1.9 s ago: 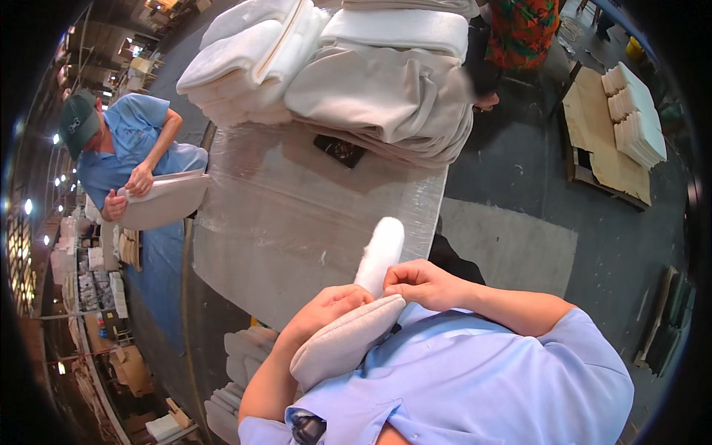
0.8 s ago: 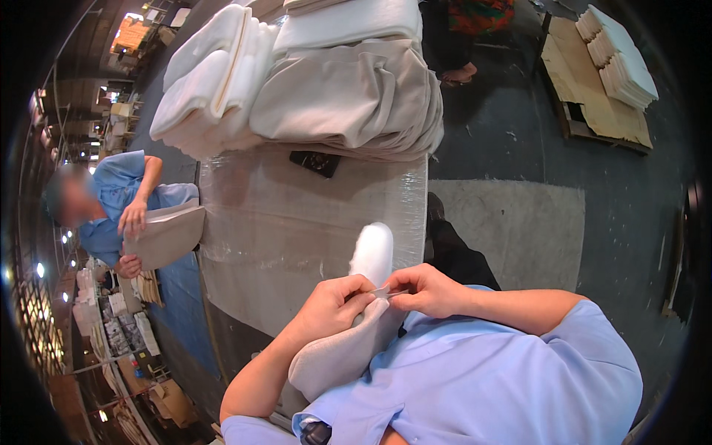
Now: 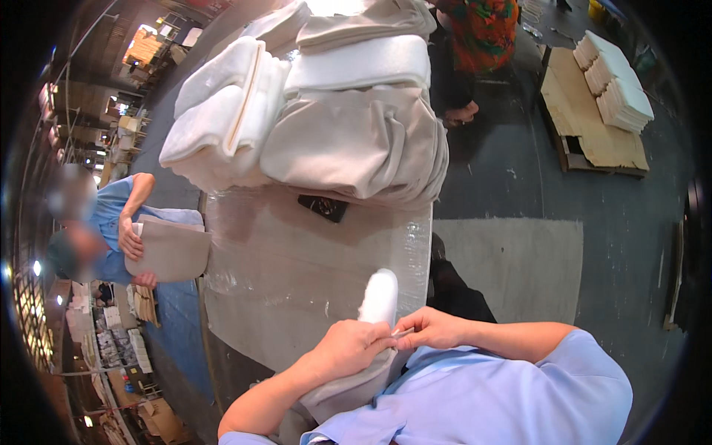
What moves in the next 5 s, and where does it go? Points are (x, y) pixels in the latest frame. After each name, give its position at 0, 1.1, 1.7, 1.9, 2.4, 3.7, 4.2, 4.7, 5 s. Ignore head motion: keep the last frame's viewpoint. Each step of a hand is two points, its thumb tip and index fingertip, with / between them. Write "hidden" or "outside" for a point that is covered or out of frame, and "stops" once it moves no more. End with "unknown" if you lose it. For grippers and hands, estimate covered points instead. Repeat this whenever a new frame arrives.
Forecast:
beige fabric cushion cover: (350, 386) (364, 361) (372, 325) (379, 307) (378, 292) (397, 282) (402, 277) (406, 282) (410, 292)
left hand: (392, 342)/(382, 341) (386, 309)/(391, 294) (377, 279)/(378, 274) (376, 268)/(382, 270) (379, 266)/(386, 260) (410, 236)/(410, 236) (412, 240)/(412, 239) (422, 244)/(422, 241) (431, 241)/(427, 240)
right hand: (395, 344)/(391, 346) (393, 319)/(385, 309) (381, 281)/(381, 279) (381, 272)/(385, 274) (392, 268)/(395, 274) (410, 234)/(409, 247) (413, 242)/(413, 254) (425, 246)/(424, 257) (438, 238)/(431, 251)

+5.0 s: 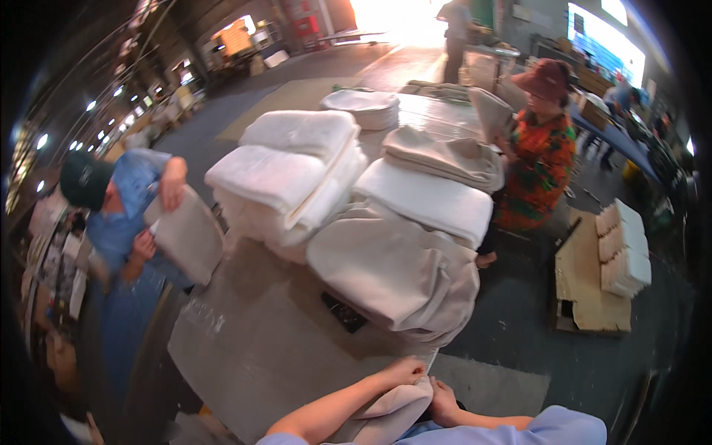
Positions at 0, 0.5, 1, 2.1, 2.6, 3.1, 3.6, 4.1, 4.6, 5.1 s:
beige fabric cushion cover: (389, 412) (402, 408) (411, 412) (388, 427) (390, 424) (391, 418) (387, 422) (379, 429) (365, 428) (310, 363)
left hand: (425, 377)/(421, 375) (438, 375)/(434, 377) (433, 375)/(430, 378) (383, 395)/(380, 398) (382, 388)/(379, 392) (377, 404)/(373, 403) (345, 417)/(338, 420) outside outside (287, 352)/(291, 345)
right hand: (432, 376)/(420, 384) (440, 367)/(421, 376) (441, 368)/(424, 379) (431, 363)/(418, 376) (427, 369)/(416, 384) (432, 359)/(420, 377) (427, 359)/(422, 373) (369, 380)/(368, 374) (347, 424)/(353, 410) (318, 347)/(314, 348)

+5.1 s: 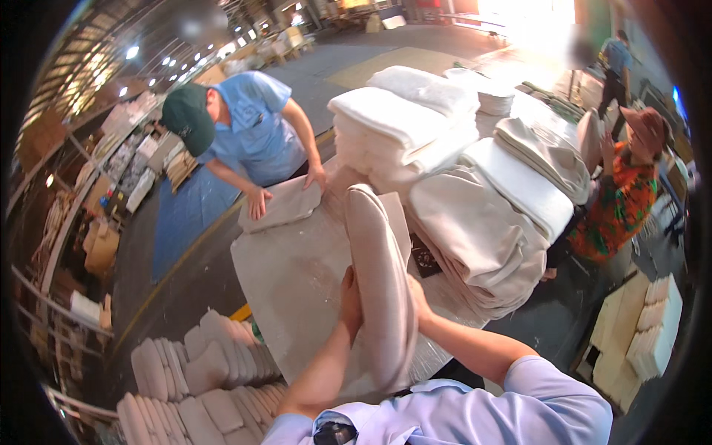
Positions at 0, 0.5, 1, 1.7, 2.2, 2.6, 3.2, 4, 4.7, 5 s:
beige fabric cushion cover: (380, 289) (388, 356) (406, 368) (414, 369) (424, 368) (415, 370) (404, 360) (416, 361) (424, 365) (430, 373)
white padded cushion insert: hidden (434, 306) (439, 318) (440, 324) hidden hidden hidden (449, 316) (454, 320) (454, 325)
left hand: (367, 271)/(371, 268) (386, 344)/(383, 350) (405, 335)/(404, 343) (415, 334)/(413, 339) (423, 337)/(418, 339) (418, 342)/(413, 342) (391, 354)/(391, 363) (395, 347)/(390, 354) (423, 338)/(408, 347) (426, 342)/(416, 346)
right hand: (392, 278)/(386, 280) (390, 374)/(386, 379) (447, 355)/(439, 354) (450, 346)/(448, 347) (438, 321)/(437, 331) (437, 320)/(434, 330) (432, 349)/(431, 345) (442, 344)/(439, 341) (453, 340)/(448, 336) (473, 337)/(459, 340)

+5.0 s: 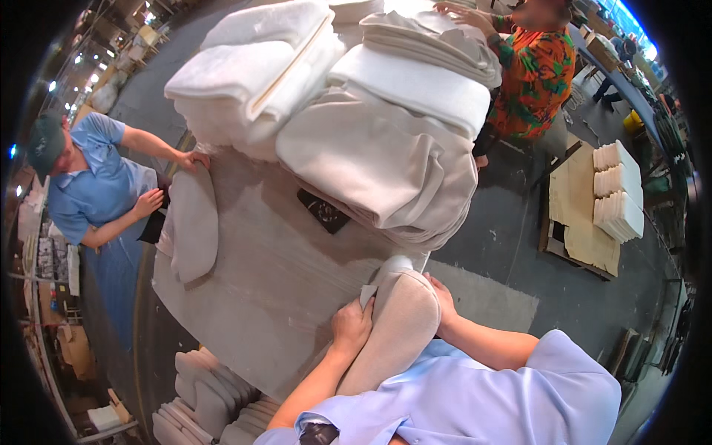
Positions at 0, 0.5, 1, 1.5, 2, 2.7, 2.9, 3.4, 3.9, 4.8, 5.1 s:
beige fabric cushion cover: (393, 330) (404, 332) (411, 332) (410, 330) (407, 330) (410, 330) (410, 335) (409, 334) (409, 341) (397, 334) (390, 329)
white padded cushion insert: (396, 266) (402, 269) (410, 271) (408, 270) (407, 266) hidden hidden hidden hidden hidden hidden
left hand: (372, 300)/(364, 305) (380, 300)/(374, 301) (390, 291)/(382, 293) (391, 287)/(385, 287) (394, 276)/(392, 278) (411, 293)/(406, 291) (411, 295)/(408, 294) (410, 296)/(404, 299) (410, 301)/(403, 302) (395, 295)/(387, 295) (380, 284)/(383, 283)
right hand: (424, 273)/(408, 279) (424, 268)/(398, 284) (414, 293)/(400, 306) (416, 285)/(416, 292) (417, 274)/(413, 280) (421, 277)/(412, 281) (420, 286)/(410, 292) (418, 286)/(410, 283) (418, 292)/(412, 290) (409, 288)/(402, 282) (402, 281)/(393, 275)

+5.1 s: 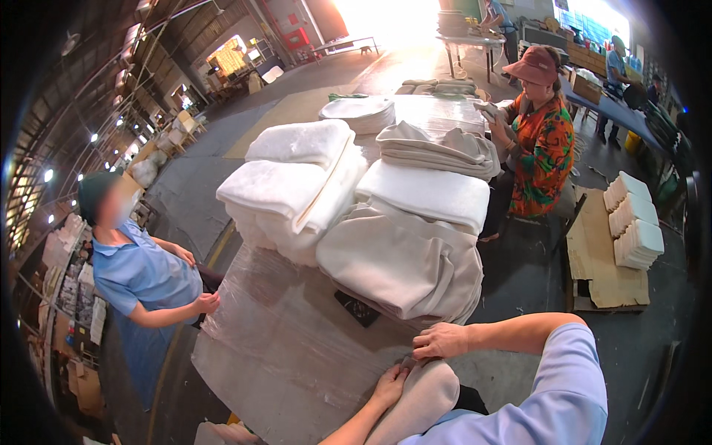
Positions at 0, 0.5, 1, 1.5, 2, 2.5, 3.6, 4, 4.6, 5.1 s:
beige fabric cushion cover: (416, 403) (416, 404) (415, 407) (416, 405) (416, 406) (419, 406) (416, 407) (427, 409) (442, 411) (440, 416)
left hand: (407, 366)/(410, 366) (405, 367)/(407, 370) (404, 372)/(405, 375) (404, 370)/(404, 371) (398, 376)/(396, 374) (399, 376)/(399, 374) (418, 373)/(416, 380) (428, 373)/(426, 376) (440, 373)/(432, 375) (439, 376)/(431, 378)
right hand: (425, 361)/(416, 356) (419, 357)/(415, 355) (409, 365)/(420, 366) (409, 366)/(420, 365) (407, 365)/(409, 365) (410, 366)/(412, 366) (418, 363)/(422, 363) (432, 369)/(438, 371) (446, 368)/(451, 373) (444, 372)/(446, 379)

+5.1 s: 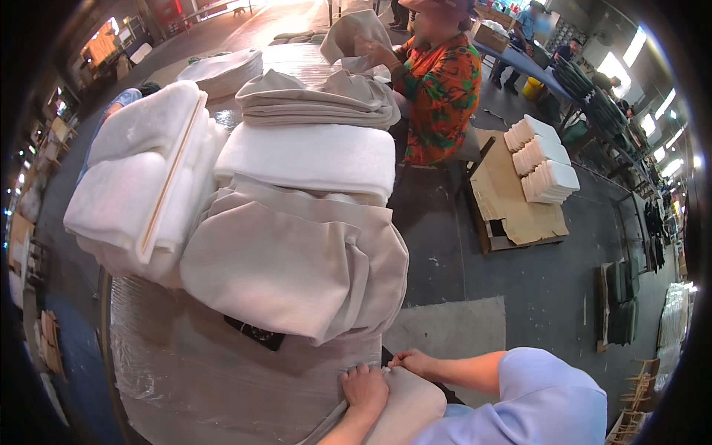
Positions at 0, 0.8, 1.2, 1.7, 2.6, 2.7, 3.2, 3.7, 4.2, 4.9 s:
beige fabric cushion cover: (403, 412) (410, 395) (410, 402) (396, 404) (355, 413) (353, 412) (365, 428) (350, 434) (252, 420) outside
white padded cushion insert: hidden hidden hidden hidden hidden hidden hidden hidden (150, 333) (297, 382)
left hand: (383, 373)/(374, 375) (397, 359)/(389, 358) (391, 360)/(388, 357) (423, 365)/(426, 359) (413, 368)/(411, 356) (407, 376)/(406, 364) (383, 397)/(381, 381) outside outside/(231, 444) outside
right hand: (385, 363)/(390, 369) (395, 349)/(396, 354) (391, 359)/(386, 366) (390, 363)/(383, 368) (414, 351)/(405, 353) (416, 351)/(409, 349) (387, 354)/(385, 352) (391, 373)/(390, 367) (354, 415)/(336, 385) (319, 401)/(310, 392)

